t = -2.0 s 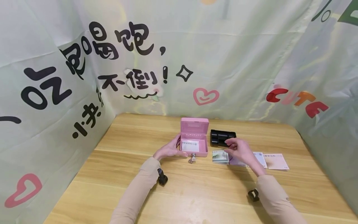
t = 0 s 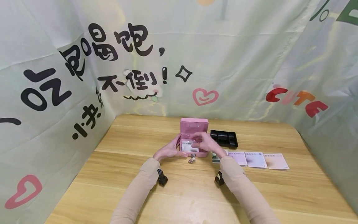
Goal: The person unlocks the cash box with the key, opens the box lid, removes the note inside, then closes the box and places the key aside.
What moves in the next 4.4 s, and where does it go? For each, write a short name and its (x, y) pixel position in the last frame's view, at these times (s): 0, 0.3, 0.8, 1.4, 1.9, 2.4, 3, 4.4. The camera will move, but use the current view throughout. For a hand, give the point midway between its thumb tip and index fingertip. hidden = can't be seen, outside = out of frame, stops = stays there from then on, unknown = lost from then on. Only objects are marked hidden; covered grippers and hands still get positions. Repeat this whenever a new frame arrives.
right hand: (194, 143) (193, 144) (193, 144) (193, 144) (193, 143) (193, 142) (194, 140) (202, 136)

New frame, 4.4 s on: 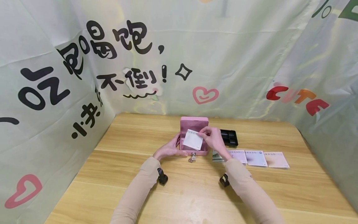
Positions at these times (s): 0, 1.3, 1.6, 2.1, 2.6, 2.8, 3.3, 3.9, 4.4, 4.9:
pale green folded banknote: (194, 139) (215, 161) (220, 168) (222, 175) stops
right hand: (202, 135) (223, 155) (227, 162) (229, 168) (229, 169) (229, 168) (231, 168) (230, 163) (215, 146) (201, 138)

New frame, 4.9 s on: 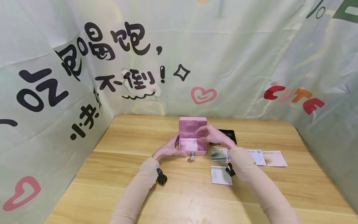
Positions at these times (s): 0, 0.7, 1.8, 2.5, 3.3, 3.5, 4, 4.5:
pink folded banknote: (189, 144) (189, 144) (188, 143) (189, 141) (191, 136) (192, 137) (198, 139) (206, 144)
right hand: (200, 138) (197, 140) (191, 141) (193, 135) (197, 131) (199, 131) (204, 134) (214, 138)

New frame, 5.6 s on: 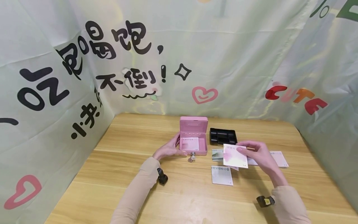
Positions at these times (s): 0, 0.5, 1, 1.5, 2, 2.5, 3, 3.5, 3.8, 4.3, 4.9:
pink folded banknote: (235, 156) (244, 163) (245, 167) (245, 170) (244, 171) (243, 173) (242, 174) (242, 174) (242, 174) (242, 179) (242, 179)
right hand: (240, 149) (249, 155) (250, 159) (250, 162) (249, 165) (248, 167) (247, 168) (247, 168) (248, 168) (249, 164) (243, 147)

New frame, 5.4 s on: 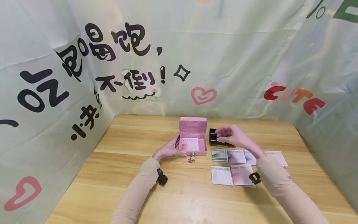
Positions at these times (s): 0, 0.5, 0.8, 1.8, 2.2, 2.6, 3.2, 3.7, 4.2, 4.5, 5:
pink folded banknote: (190, 144) (190, 144) (190, 144) (190, 145) (189, 144) (187, 144) (187, 143) (188, 142) (191, 139) (192, 138) (195, 137)
right hand: (220, 138) (204, 136) (200, 137) (197, 142) (196, 140) (194, 138) (190, 139) (191, 139) (195, 134) (196, 132) (200, 131)

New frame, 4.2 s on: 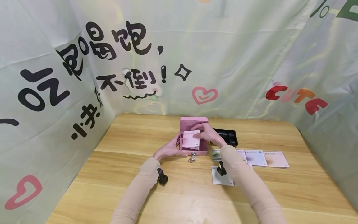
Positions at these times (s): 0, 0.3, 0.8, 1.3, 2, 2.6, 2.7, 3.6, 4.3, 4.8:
pink folded banknote: (191, 139) (193, 137) (196, 137) (202, 139) (220, 149) (243, 156) (248, 157) (271, 169) (272, 175) (269, 177)
right hand: (195, 134) (197, 132) (201, 131) (208, 134) (225, 142) (247, 150) (251, 151) (275, 162) (275, 168) (273, 171)

